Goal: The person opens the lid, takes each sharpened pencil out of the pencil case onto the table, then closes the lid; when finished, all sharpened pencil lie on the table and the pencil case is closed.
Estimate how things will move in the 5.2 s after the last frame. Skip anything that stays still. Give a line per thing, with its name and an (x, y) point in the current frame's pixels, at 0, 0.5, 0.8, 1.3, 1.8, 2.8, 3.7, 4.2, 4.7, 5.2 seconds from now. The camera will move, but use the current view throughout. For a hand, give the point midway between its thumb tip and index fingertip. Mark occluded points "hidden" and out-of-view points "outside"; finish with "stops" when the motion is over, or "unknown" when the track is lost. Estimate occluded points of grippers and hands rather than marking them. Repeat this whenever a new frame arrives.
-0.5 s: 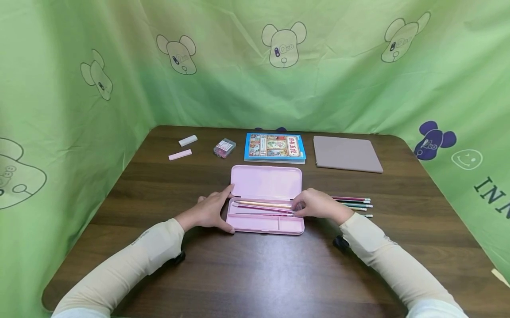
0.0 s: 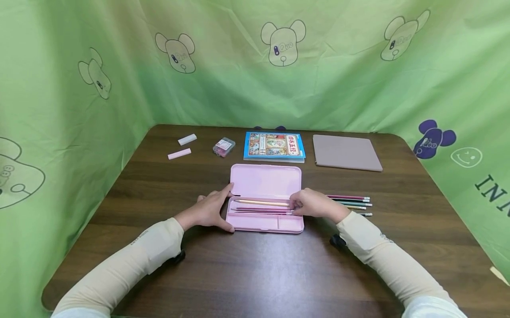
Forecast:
red striped pencil: (265, 208) (266, 208) (270, 201) (281, 200) (295, 200) (326, 202) (337, 207) stops
right hand: (296, 215) (295, 211) (302, 206) (316, 205) (327, 205) (357, 207) (373, 211) (367, 209) (353, 207) (331, 207)

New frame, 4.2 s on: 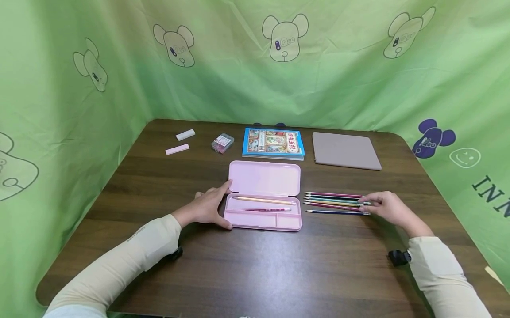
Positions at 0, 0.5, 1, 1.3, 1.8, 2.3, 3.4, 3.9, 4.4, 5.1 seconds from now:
pink patterned pencil: (262, 209) (262, 209) (262, 209) (262, 209) (262, 209) (263, 210) (269, 206) (280, 204) (292, 203) (314, 202)
right hand: (366, 208) (352, 206) (330, 206) (318, 206) (300, 207) (292, 211) (299, 206) (315, 206) (323, 205) (343, 206)

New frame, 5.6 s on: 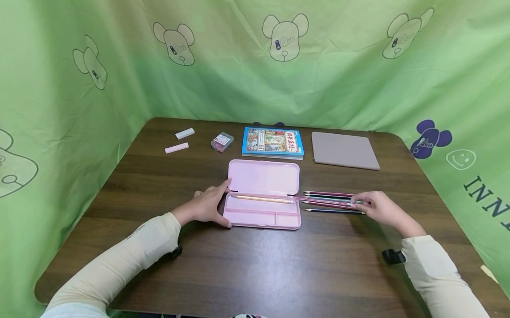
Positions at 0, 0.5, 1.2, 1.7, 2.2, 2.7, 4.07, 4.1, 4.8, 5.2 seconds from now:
yellow pencil: (263, 199) (263, 199) (263, 199) (263, 199) (263, 199) (263, 199) (264, 202) (264, 202) (270, 203) (280, 201)
right hand: (358, 208) (373, 211) (375, 212) (372, 209) (353, 206) (333, 205) (292, 210) (292, 210) (298, 204) (312, 204)

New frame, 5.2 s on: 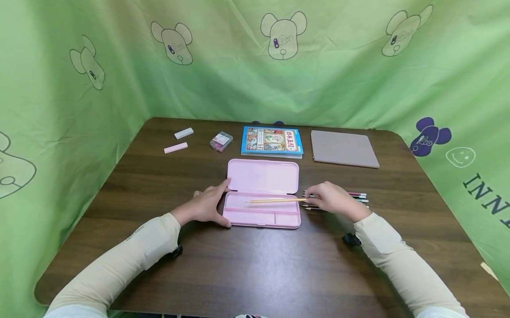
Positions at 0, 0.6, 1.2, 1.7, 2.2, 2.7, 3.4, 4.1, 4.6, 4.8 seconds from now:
yellow pencil: (280, 201) (294, 200) (314, 203) (331, 209) stops
right hand: (311, 203) (325, 204) (348, 208) (366, 216) (372, 219) (369, 214) (354, 210) (332, 207) (321, 204) (318, 204)

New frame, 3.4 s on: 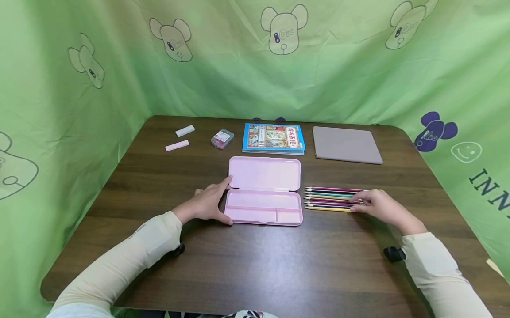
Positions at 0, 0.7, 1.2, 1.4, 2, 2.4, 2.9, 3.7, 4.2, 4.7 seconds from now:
right hand: (356, 208) (335, 205) (323, 202) (320, 201) (311, 198) (308, 195) (304, 191) (304, 193) (304, 186) (307, 183)

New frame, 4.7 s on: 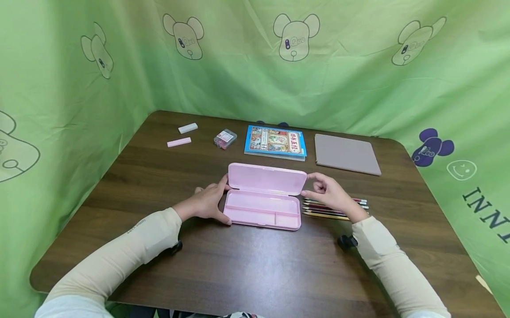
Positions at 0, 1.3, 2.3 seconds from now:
pink pencil case: (265, 196) (264, 209) (265, 208)
left hand: (234, 198) (243, 204) (252, 206)
right hand: (308, 188) (293, 215) (288, 215)

